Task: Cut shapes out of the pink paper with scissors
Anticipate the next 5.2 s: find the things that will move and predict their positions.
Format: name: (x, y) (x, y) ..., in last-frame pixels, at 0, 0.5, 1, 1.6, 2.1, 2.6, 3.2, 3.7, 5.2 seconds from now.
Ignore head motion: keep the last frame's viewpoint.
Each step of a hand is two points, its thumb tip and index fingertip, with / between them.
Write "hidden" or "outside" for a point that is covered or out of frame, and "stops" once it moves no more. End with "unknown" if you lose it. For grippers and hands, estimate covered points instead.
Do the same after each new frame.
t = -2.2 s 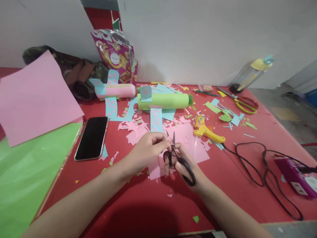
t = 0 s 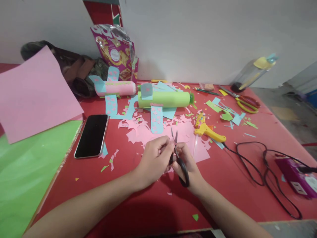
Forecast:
black-handled scissors: (177, 157) (176, 157) (175, 155) (189, 147) (188, 149) (191, 146) (176, 153) (175, 157) (174, 157)
small pink paper piece: (173, 141) (173, 141) (172, 139) (176, 151) (173, 154) (177, 150) (165, 136) (168, 139) (166, 139)
left hand: (176, 142)/(169, 155) (174, 141)/(169, 155) (172, 141)/(167, 153) (176, 153)/(171, 163) (170, 153)/(164, 160) (173, 148)/(171, 156) (164, 133)/(159, 141) (166, 139)/(161, 146) (165, 139)/(160, 148)
right hand: (172, 162)/(174, 153) (172, 163)/(173, 153) (168, 163)/(173, 152) (176, 152)/(186, 142) (173, 155)/(183, 144) (177, 150)/(187, 141) (172, 158)/(175, 150) (171, 162)/(173, 153) (170, 166)/(171, 156)

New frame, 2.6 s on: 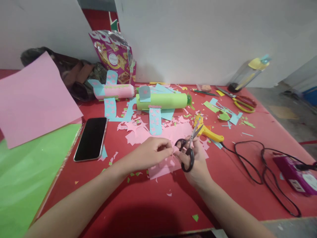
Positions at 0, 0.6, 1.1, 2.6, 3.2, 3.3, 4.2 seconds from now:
black-handled scissors: (188, 146) (174, 153) (173, 157) stops
small pink paper piece: (175, 150) (163, 137) (166, 140) (163, 140) stops
left hand: (171, 149)/(169, 157) (162, 134)/(157, 142) (164, 140)/(159, 147) (163, 140)/(158, 149) (160, 143)/(156, 150) (160, 143)/(156, 150) (163, 142)/(157, 150)
right hand: (175, 151)/(185, 142) (170, 158)/(173, 151) (168, 163)/(171, 154) (168, 166)/(169, 157) stops

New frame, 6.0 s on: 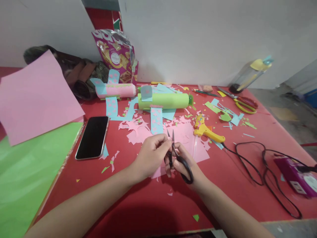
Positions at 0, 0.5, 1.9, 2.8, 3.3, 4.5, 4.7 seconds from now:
black-handled scissors: (175, 155) (176, 157) (175, 159) (187, 148) (189, 148) stops
small pink paper piece: (170, 140) (171, 142) (172, 143) (174, 145) (175, 152) stops
left hand: (173, 140)/(168, 152) (172, 143)/(168, 155) (170, 144)/(167, 156) (174, 146)/(168, 156) (172, 155)/(165, 161) (168, 149)/(165, 156) (171, 147)/(168, 155)
right hand: (172, 160)/(171, 153) (174, 162)/(172, 154) (169, 162)/(171, 156) (176, 150)/(183, 144) (175, 155)/(184, 143) (175, 154)/(185, 144) (175, 151)/(187, 142)

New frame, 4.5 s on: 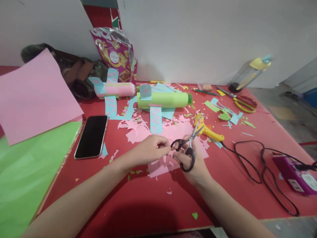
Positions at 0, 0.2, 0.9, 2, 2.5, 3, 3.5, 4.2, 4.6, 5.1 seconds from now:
black-handled scissors: (188, 145) (190, 145) (192, 145) (173, 156) (172, 156) (172, 156) (172, 156) (172, 155) (173, 154) (174, 154)
small pink paper piece: (172, 151) (173, 151) (176, 147) (168, 140) (167, 139) (166, 140) (166, 140) (167, 141) (169, 141) (171, 140)
left hand: (167, 148)/(164, 154) (170, 146)/(168, 153) (175, 147)/(174, 156) (167, 140)/(164, 148) (167, 139)/(164, 148) (167, 140)/(161, 149) (166, 140)/(162, 148) (168, 143)/(166, 151) (169, 142)/(168, 150) (171, 139)/(170, 150)
right hand: (174, 153)/(184, 143) (174, 150)/(186, 141) (177, 148)/(189, 140) (166, 164)/(170, 153) (165, 163)/(170, 154) (165, 164)/(169, 155) (166, 165)/(170, 157) (167, 165)/(170, 156) (167, 163)/(171, 154) (167, 159)/(172, 152)

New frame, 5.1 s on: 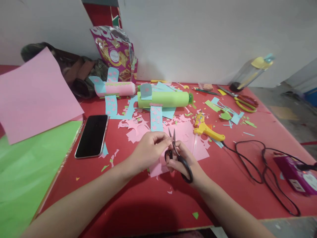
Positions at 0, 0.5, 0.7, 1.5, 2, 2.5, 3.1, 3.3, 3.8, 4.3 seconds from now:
black-handled scissors: (175, 153) (176, 154) (176, 154) (176, 152) (188, 145) (179, 147) (165, 151) (162, 153) stops
small pink paper piece: (172, 139) (172, 140) (172, 140) (170, 138) (171, 141) (158, 135) (146, 138) (147, 137) (150, 137) (144, 134)
left hand: (172, 139)/(171, 150) (171, 139)/(171, 151) (171, 139)/(170, 151) (170, 138)/(172, 148) (172, 139)/(170, 147) (157, 135)/(155, 138) (146, 136)/(148, 143) (148, 137)/(148, 145) (151, 138)/(148, 141) (145, 134)/(146, 136)
right hand: (167, 159)/(173, 152) (166, 160)/(172, 152) (166, 160)/(172, 152) (165, 159)/(174, 151) (178, 147)/(184, 141) (171, 150)/(177, 139) (170, 157)/(166, 144) (167, 160)/(163, 147) (180, 142)/(179, 137) (208, 135)/(205, 123)

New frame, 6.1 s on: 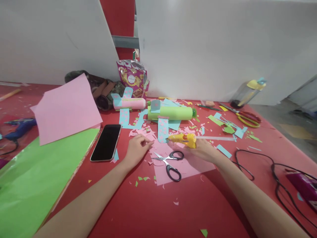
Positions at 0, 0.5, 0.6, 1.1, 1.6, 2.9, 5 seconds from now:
small pink paper piece: (153, 141) (153, 141) (154, 141) (165, 141) (166, 138) hidden hidden
yellow hot glue gun: (186, 140) (184, 146) (184, 146) (195, 144) (197, 144) (197, 143) (215, 133)
left hand: (153, 142)/(151, 145) (153, 142)/(151, 145) (154, 142)/(151, 145) (166, 141)/(162, 143) (165, 137)/(161, 137) (160, 147)/(164, 140) (158, 103)/(157, 102)
right hand: (180, 145)/(178, 143) (190, 148)/(187, 149) (193, 148)/(187, 146) (199, 147)/(196, 141) (200, 146)/(197, 140) (199, 146)/(196, 140) (218, 140)/(222, 136)

